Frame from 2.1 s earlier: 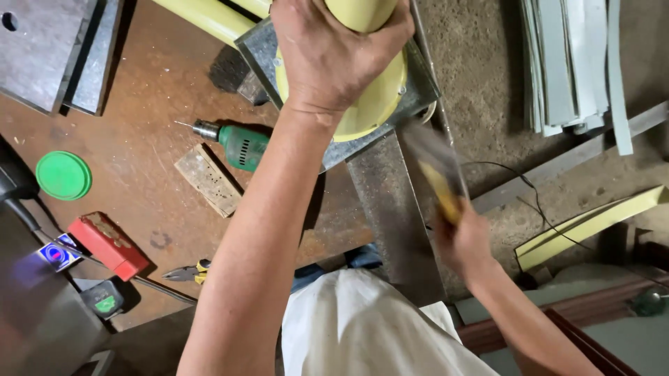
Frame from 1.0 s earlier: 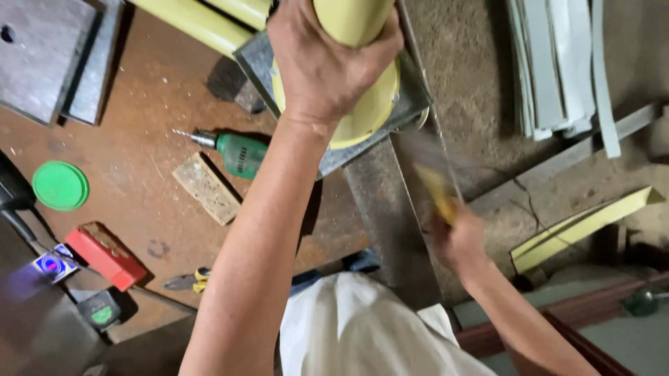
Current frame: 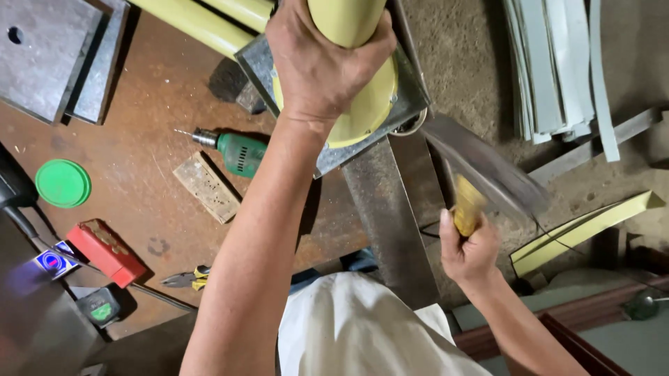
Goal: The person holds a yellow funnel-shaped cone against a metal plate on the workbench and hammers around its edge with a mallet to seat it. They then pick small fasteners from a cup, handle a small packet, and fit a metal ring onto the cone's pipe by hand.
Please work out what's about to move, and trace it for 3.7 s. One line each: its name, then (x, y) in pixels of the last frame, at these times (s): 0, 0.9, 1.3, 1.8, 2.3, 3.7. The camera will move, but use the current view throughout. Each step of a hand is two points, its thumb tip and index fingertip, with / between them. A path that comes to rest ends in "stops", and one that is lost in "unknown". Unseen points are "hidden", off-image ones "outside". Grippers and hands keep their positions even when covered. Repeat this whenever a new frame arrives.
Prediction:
yellow funnel cone with square metal base plate: (350, 84) (349, 87) (349, 85) (349, 93) (334, 92) (342, 74)
yellow-handled hammer: (467, 205) (424, 188) (444, 190) (431, 219) (394, 234) (394, 234)
left hand: (381, 23)/outside (378, 23)/outside (380, 23)/outside (381, 24)/outside (342, 46)/(307, 4) outside
right hand: (438, 215)/(441, 222) (426, 209)/(435, 206) (435, 209)/(442, 208) (436, 243)/(449, 235) (404, 176)/(404, 158) (379, 156)/(372, 148)

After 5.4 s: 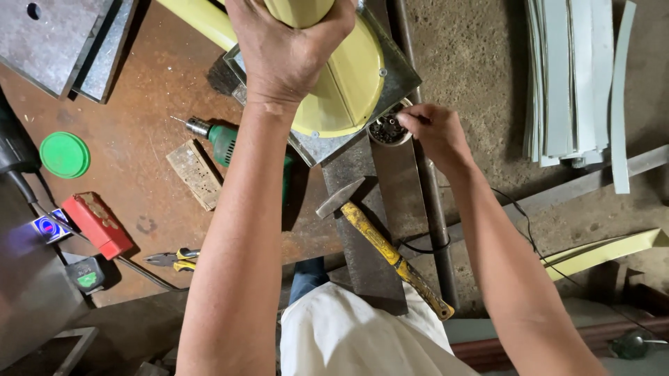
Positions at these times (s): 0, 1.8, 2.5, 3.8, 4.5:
yellow funnel cone with square metal base plate: (329, 73) (298, 79) (317, 84) (316, 93) (320, 94)
left hand: (350, 6)/outside (313, 3)/outside (338, 50)/(298, 21) (331, 44)/(294, 21) (333, 43)/(298, 22)
right hand: (404, 120)/(405, 118) (351, 152)/(355, 132) (374, 141)/(373, 133) stops

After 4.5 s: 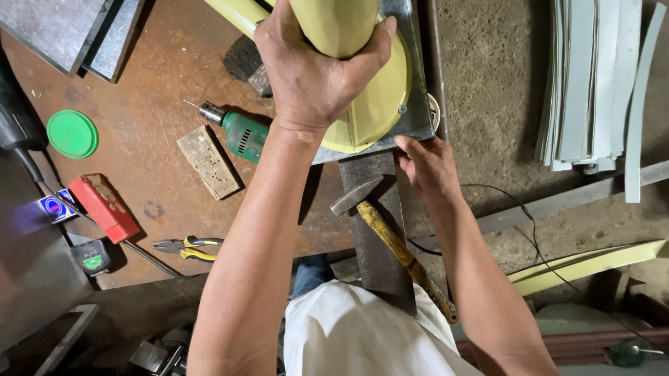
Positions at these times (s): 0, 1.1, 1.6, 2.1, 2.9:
yellow funnel cone with square metal base plate: (353, 81) hidden hidden (339, 112) (341, 102)
yellow-handled hammer: (393, 242) (415, 244) (401, 228) (394, 217) (397, 239)
right hand: (400, 139)/(401, 128) (419, 253)/(424, 252) (415, 224)/(416, 236) (410, 237)/(415, 221) (415, 247)/(421, 253)

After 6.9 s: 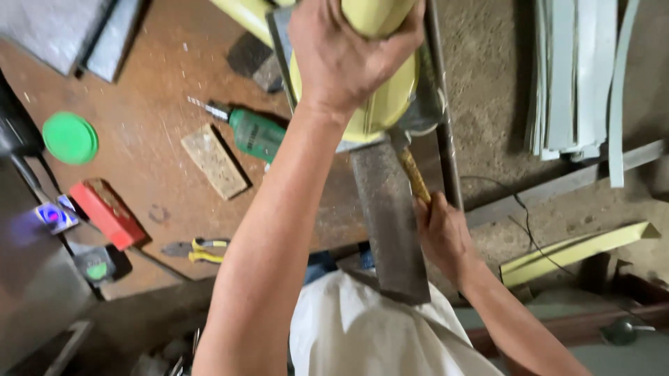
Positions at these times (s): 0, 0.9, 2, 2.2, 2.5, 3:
yellow funnel cone with square metal base plate: (371, 78) hidden (365, 58) (361, 58) (361, 51) (354, 48)
yellow-handled hammer: (418, 186) (419, 183) (400, 231) stops
right hand: (425, 206)/(433, 211) (424, 205)/(431, 209) (429, 141)/(433, 130) (422, 123)/(427, 105) (419, 114)/(421, 101) (414, 142)/(424, 126)

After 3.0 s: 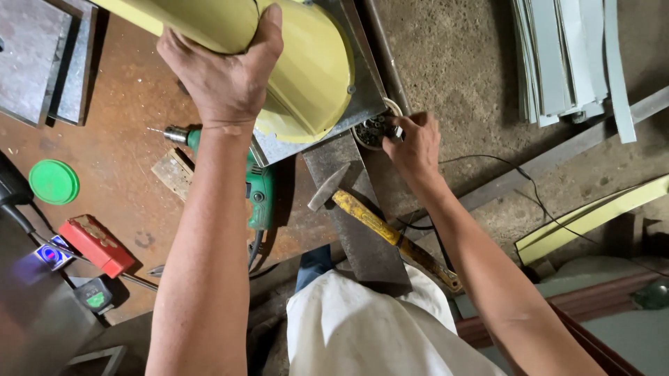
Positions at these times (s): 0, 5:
yellow-handled hammer: (378, 227) (394, 188)
right hand: (386, 140)/(393, 122) (404, 200)/(408, 221)

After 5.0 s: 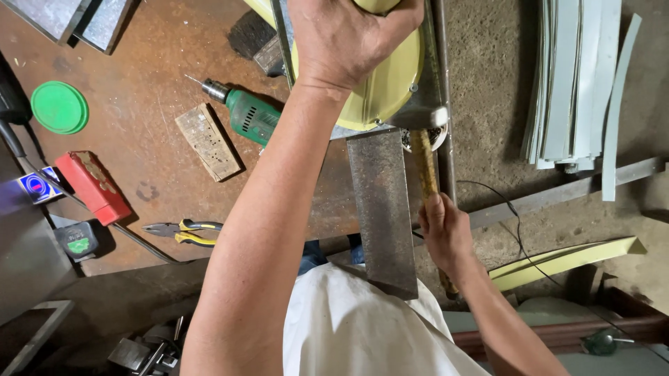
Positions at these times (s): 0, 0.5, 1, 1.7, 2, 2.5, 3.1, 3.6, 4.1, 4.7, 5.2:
yellow funnel cone with square metal base plate: hidden hidden (371, 54) (373, 56) (387, 52) (372, 43) (369, 42) (363, 38) (364, 36) (381, 29) (363, 42)
yellow-handled hammer: (428, 183) (411, 180) (429, 181) (402, 215) stops
right hand: (431, 197)/(427, 219) (415, 196)/(423, 203) (430, 202)/(433, 194) (404, 233)/(423, 228) (387, 137)/(399, 124) (371, 113)/(380, 111) (375, 109)/(385, 113) (385, 106)/(388, 107) (375, 108)/(380, 112) (391, 101)/(400, 107) (414, 105)/(423, 107)

